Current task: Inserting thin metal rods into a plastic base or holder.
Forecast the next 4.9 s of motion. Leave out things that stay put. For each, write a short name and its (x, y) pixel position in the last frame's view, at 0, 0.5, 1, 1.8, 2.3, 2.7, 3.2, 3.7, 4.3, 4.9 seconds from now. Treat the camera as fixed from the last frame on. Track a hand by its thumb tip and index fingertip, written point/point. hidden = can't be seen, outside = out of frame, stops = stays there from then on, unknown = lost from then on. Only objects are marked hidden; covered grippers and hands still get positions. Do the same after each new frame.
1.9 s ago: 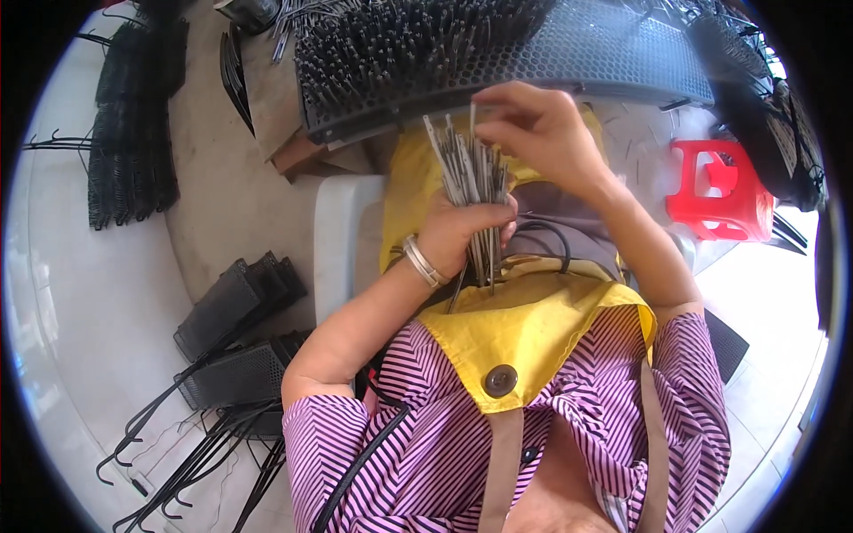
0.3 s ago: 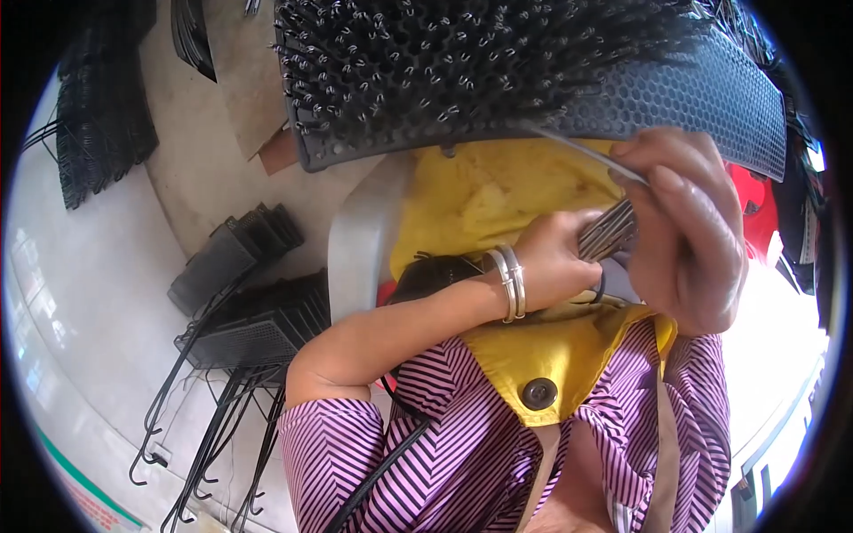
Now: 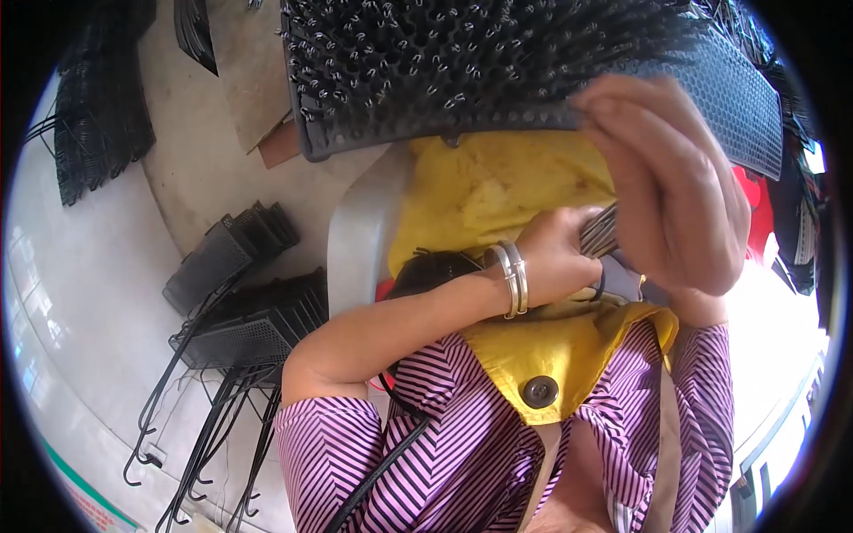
large bundle of thin metal rods: (600, 233) (599, 231) (611, 237) (605, 253) (602, 263) (608, 249) (556, 199) (547, 180) (543, 172) (538, 170)
thin metal rod: hidden hidden hidden (649, 211) (653, 172) (649, 156) (662, 73) (633, 28) hidden hidden
left hand: (609, 259)/(617, 225) (605, 259)/(618, 229) (609, 285)/(619, 248) (592, 288)/(606, 239) (595, 297)/(610, 243) (597, 286)/(609, 246) (576, 242)/(584, 207) (570, 213)/(579, 176) (569, 207)/(577, 167) (567, 203)/(568, 181)
right hand: (610, 126)/(625, 97) (586, 116)/(596, 76) (650, 194)/(644, 184) (704, 189)/(691, 178) (733, 158)/(718, 133) (741, 169)/(729, 136) (726, 109)/(724, 90) (678, 31)/(684, 27) (580, 6)/outside (592, 147)/(591, 139)

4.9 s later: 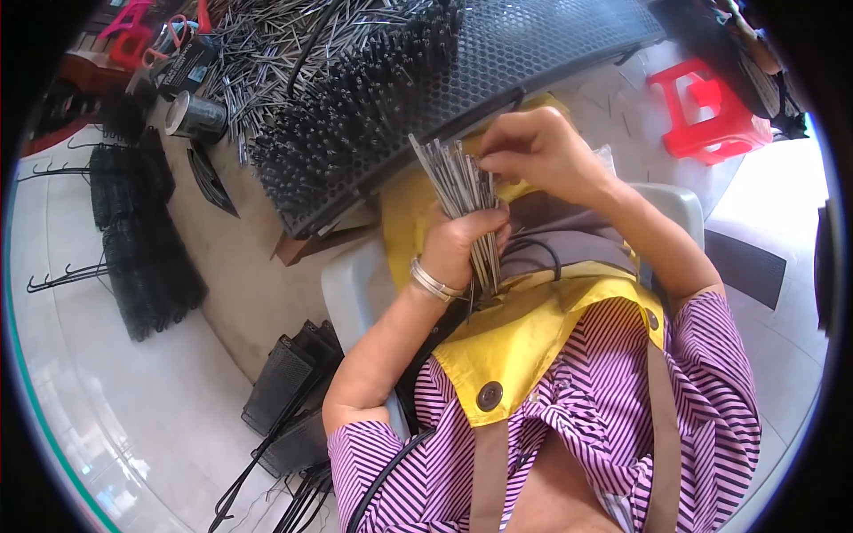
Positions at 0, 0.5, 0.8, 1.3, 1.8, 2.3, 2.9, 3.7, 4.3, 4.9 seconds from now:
large bundle of thin metal rods: (468, 203) (465, 223) (463, 235) (471, 228) (467, 230) (454, 227) (444, 225) (446, 225) (451, 226) (457, 226)
thin metal rod: hidden hidden (500, 244) (510, 165) (428, 69) hidden hidden hidden hidden hidden
small bunch of thin metal rods: hidden hidden hidden hidden hidden hidden hidden hidden (503, 185) (425, 78)
left hand: (502, 215)/(499, 198) (495, 233)/(493, 214) (493, 243)/(491, 225) (502, 238)/(500, 224) (500, 238)/(493, 218) (485, 225)/(478, 209) (472, 214)/(469, 206) (475, 218)/(474, 212) (482, 219)/(478, 208) (483, 222)/(482, 216)
right hand: (485, 161)/(487, 155) (494, 198)/(493, 193) (487, 213)/(481, 197) (527, 122)/(528, 121) (450, 36)/(460, 30) (423, 90)/(411, 85) (500, 123)/(497, 116) (435, 142)/(437, 121) (501, 144)/(499, 135) (442, 39)/(439, 28)

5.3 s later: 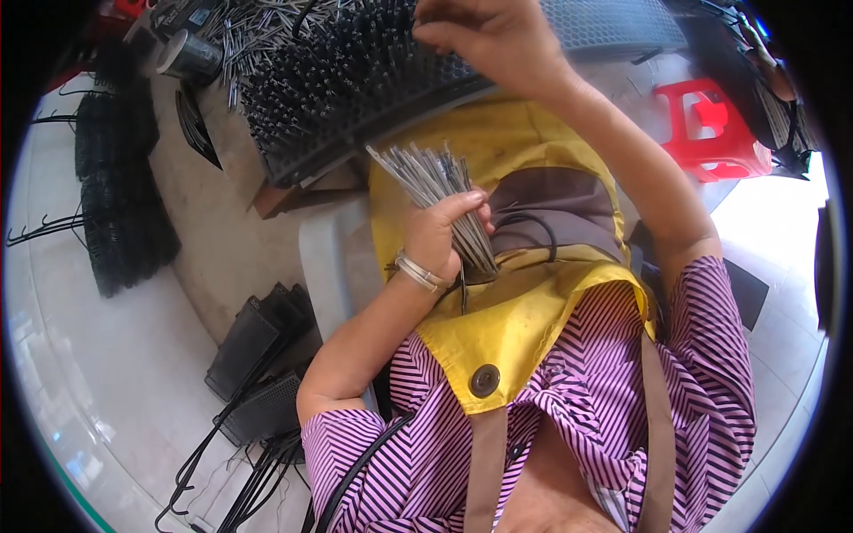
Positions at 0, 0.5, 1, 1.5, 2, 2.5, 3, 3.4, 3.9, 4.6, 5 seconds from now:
small bunch of thin metal rods: hidden hidden hidden hidden (498, 139) (503, 38) (490, 25) (488, 12) (491, 8) hidden hidden
left hand: (474, 196)/(473, 187) (471, 195)/(470, 186) (474, 198)/(472, 184) (488, 208)/(490, 182) (495, 209)/(501, 204) (493, 213)/(493, 204) unknown
right hand: (429, 27)/(432, 15) (417, 45)/(418, 44) (415, 61)/(423, 49) (470, 162)/(473, 160) (503, 102)/(499, 99) (538, 3)/(532, 4) outside outside outside (487, 4)/outside (448, 2)/outside

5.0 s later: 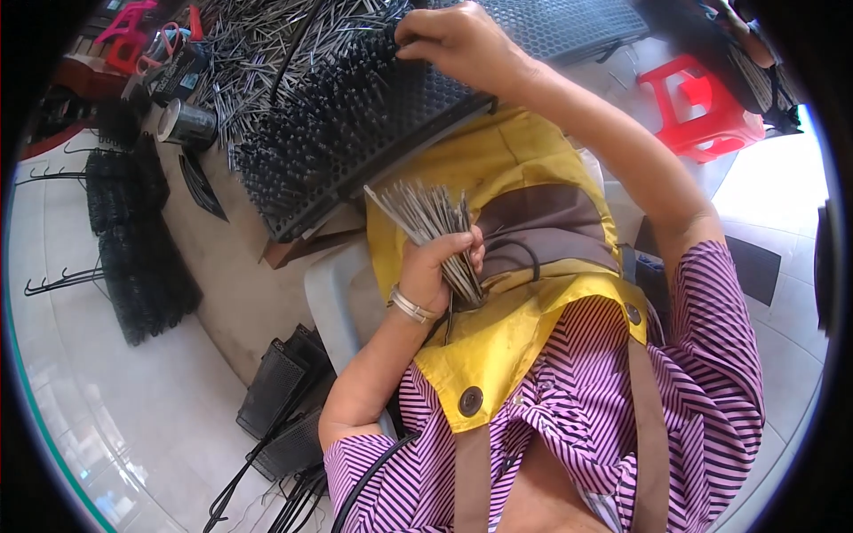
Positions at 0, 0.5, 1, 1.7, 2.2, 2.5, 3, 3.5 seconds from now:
right hand: (402, 49)/(407, 39) (402, 38)/(404, 29) (391, 50)/(409, 42) (387, 41)/(408, 41) (387, 33)/(414, 32) (418, 66)/(439, 63) (469, 220)/(473, 224) (493, 163)/(488, 166)

